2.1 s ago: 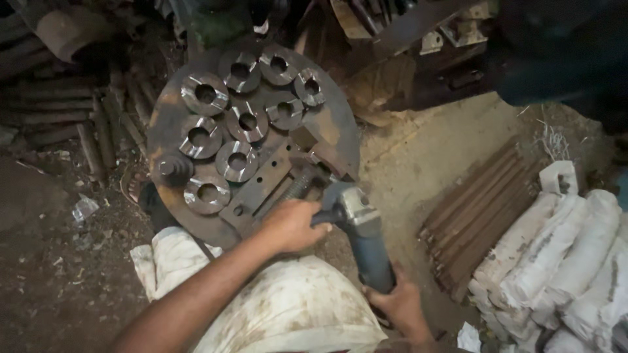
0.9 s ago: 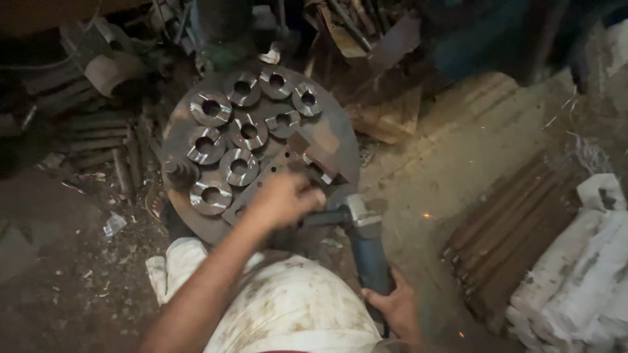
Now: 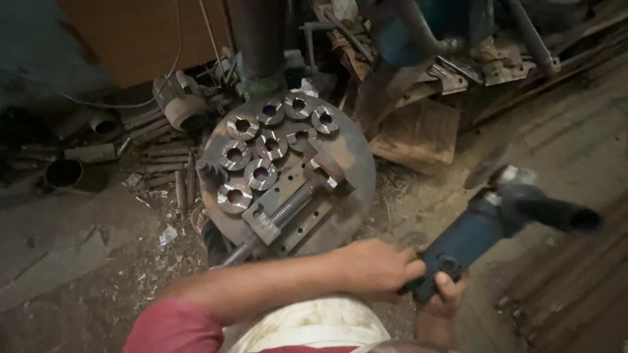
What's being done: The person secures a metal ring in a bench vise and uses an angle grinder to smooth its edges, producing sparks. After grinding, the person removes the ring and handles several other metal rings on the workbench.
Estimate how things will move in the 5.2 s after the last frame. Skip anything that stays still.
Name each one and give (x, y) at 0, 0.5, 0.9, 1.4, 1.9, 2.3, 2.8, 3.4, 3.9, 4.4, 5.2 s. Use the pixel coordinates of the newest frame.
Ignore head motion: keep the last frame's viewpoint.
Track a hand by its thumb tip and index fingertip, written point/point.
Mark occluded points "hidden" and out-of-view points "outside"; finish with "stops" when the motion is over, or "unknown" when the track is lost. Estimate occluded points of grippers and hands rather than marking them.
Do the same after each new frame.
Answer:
blue angle grinder: (475, 231) (472, 247) (419, 248) (391, 235) (387, 220) (361, 164) (353, 152) (354, 159) stops
thin metal vise handle rod: hidden hidden hidden hidden hidden hidden hidden hidden hidden (219, 326) (158, 316)
steel vise with threaded screw: (292, 204) (292, 204) (292, 204) (292, 204) (292, 204) (292, 204) (292, 204) (292, 204) (292, 204) (292, 204) (206, 236)
left hand: (400, 296)/(411, 266) (407, 315)/(413, 278) (412, 292)/(418, 260) (389, 281)/(388, 247) (272, 240)/(277, 236) (143, 254)/(149, 256) (177, 230)/(178, 231) (220, 262)/(216, 253) (234, 280)/(228, 279) (219, 335)/(208, 324) (146, 307)/(136, 278)
right hand: (442, 278)/(441, 251) (448, 300)/(434, 267) (438, 312)/(398, 294) (372, 286)/(392, 262) (364, 256)/(384, 243) (346, 190)/(359, 183) (325, 168)/(339, 165) (340, 190)/(353, 177) (356, 233)/(365, 217) (222, 319)/(216, 284) (158, 316)/(167, 312)

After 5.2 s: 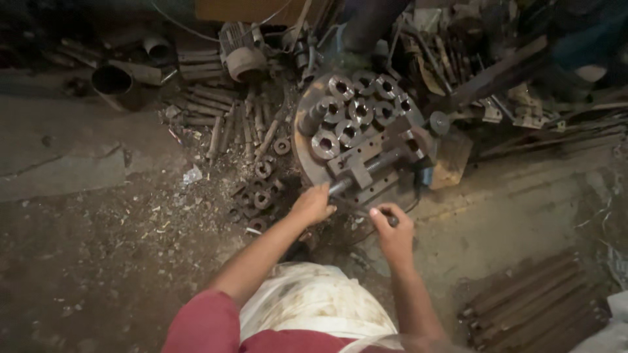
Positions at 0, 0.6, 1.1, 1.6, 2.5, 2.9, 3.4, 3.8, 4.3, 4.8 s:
slotted metal ring: (416, 145) (416, 145) (416, 145) (416, 145) (416, 145) (416, 145) (416, 145) (416, 145) (416, 145) (399, 140)
thin metal vise handle rod: (368, 210) (364, 196) hidden hidden (375, 210) (349, 208) (325, 207) (352, 210) (354, 175) hidden
steel vise with threaded screw: (377, 165) (368, 164) hidden hidden (380, 162) (386, 159) stops
left hand: (337, 206)/(327, 181) (342, 197)/(336, 187) (344, 188)/(341, 192) (352, 184)/(350, 176) (346, 199)/(339, 187) (353, 181)/(342, 188) (252, 232)/(251, 252) (201, 242)/(202, 268) (226, 242)/(222, 257) (271, 252)/(258, 259)
right hand: (373, 209)/(374, 209) (375, 202)/(377, 199) (325, 158)/(329, 157) unknown

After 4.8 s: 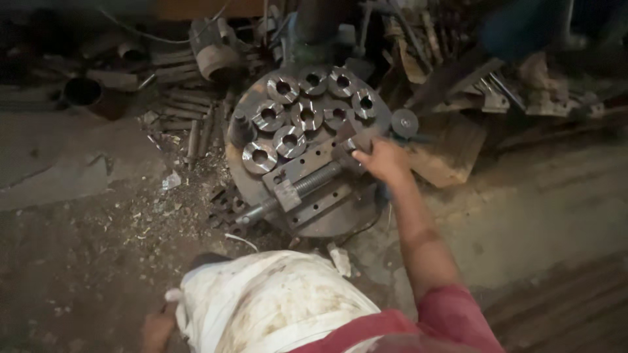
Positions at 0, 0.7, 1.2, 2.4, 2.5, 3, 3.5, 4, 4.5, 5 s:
slotted metal ring: (364, 145) (345, 172) (340, 197) (290, 201) (283, 198) (283, 195) (284, 195) (283, 187) stops
dark stepped metal shaft: (241, 130) (241, 130) (241, 130) (241, 130) (241, 130) (241, 130) (241, 130) (239, 127) (274, 89) (281, 101)
left hand: (179, 288)/(172, 293) (273, 197)/(281, 195) (319, 205)/(316, 195) (274, 207)/(280, 212) (266, 203)/(273, 205) (272, 206)/(264, 190) (264, 205)/(251, 190) (238, 211)/(221, 201) (188, 247)/(183, 248) (236, 133)/(234, 145)
right hand: (359, 152)/(373, 145) (365, 171)/(352, 164) (365, 192)/(341, 180) (305, 190)/(297, 195) (298, 186)/(294, 190) (295, 184)/(296, 184) (302, 183)/(303, 178) (227, 128)/(232, 103) (262, 69)/(279, 65) (263, 80)/(286, 81)

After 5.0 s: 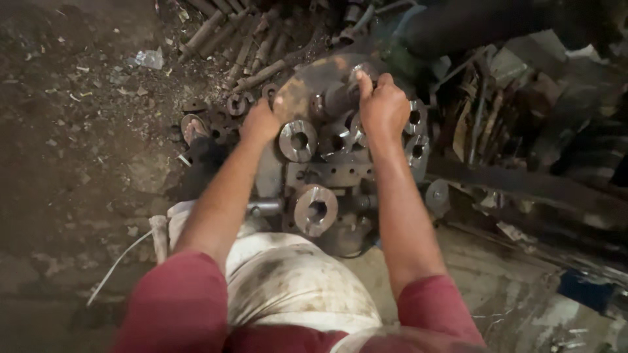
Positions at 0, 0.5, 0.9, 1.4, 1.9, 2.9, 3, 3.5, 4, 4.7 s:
dark stepped metal shaft: (346, 96) (339, 103) (335, 104) (338, 105) (337, 106) (328, 102) (327, 99) (333, 98) (344, 49) (336, 98)
left hand: (281, 95)/(266, 100) (271, 97)/(262, 110) (271, 97)/(259, 105) (272, 99)/(257, 106) (272, 99)/(257, 108) (269, 97)/(258, 105) (269, 96)/(257, 104) (269, 98)/(256, 101) (270, 99)/(255, 105) (270, 100)/(256, 109)
right hand: (357, 75)/(377, 92) (345, 97)/(362, 75) (337, 102)/(354, 87) (344, 100)/(360, 88) (344, 106)/(362, 95) (344, 114)/(339, 98) (346, 114)/(342, 92) (322, 108)/(342, 81) (329, 62)/(352, 37) (326, 109)/(344, 82)

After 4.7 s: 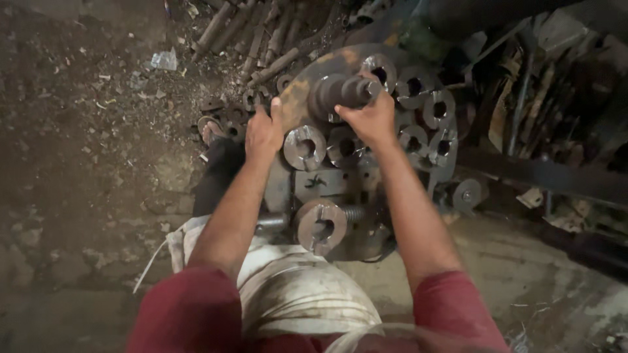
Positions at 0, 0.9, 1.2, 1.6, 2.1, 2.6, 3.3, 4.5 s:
dark stepped metal shaft: (348, 93) (404, 69) (391, 75) (378, 74) (371, 79) (375, 76) (377, 58) (397, 129)
right hand: (336, 107)/(356, 75) (396, 90)/(410, 55) (386, 94)/(401, 57) (364, 75)/(394, 60) (362, 85)/(388, 65) (362, 80)/(387, 60) (366, 61)/(392, 42) (385, 138)/(403, 119)

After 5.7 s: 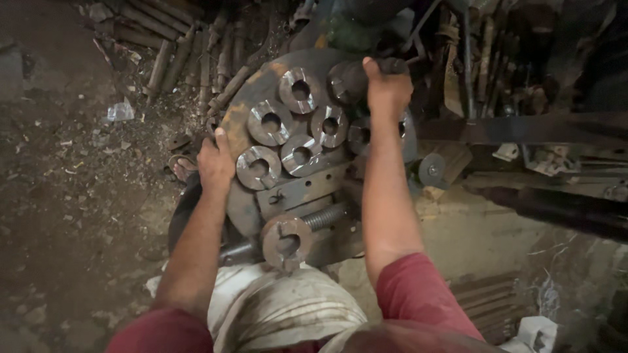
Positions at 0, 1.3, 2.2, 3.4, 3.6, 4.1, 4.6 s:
dark stepped metal shaft: (366, 76) (354, 78) (353, 82) (347, 38) (347, 58) (353, 74) (352, 77)
right hand: (366, 61)/(385, 63) (355, 84)/(369, 62) (349, 88)/(366, 70) (340, 41)/(358, 22) (342, 58)/(359, 45) (350, 79)/(366, 62) (351, 84)/(367, 65)

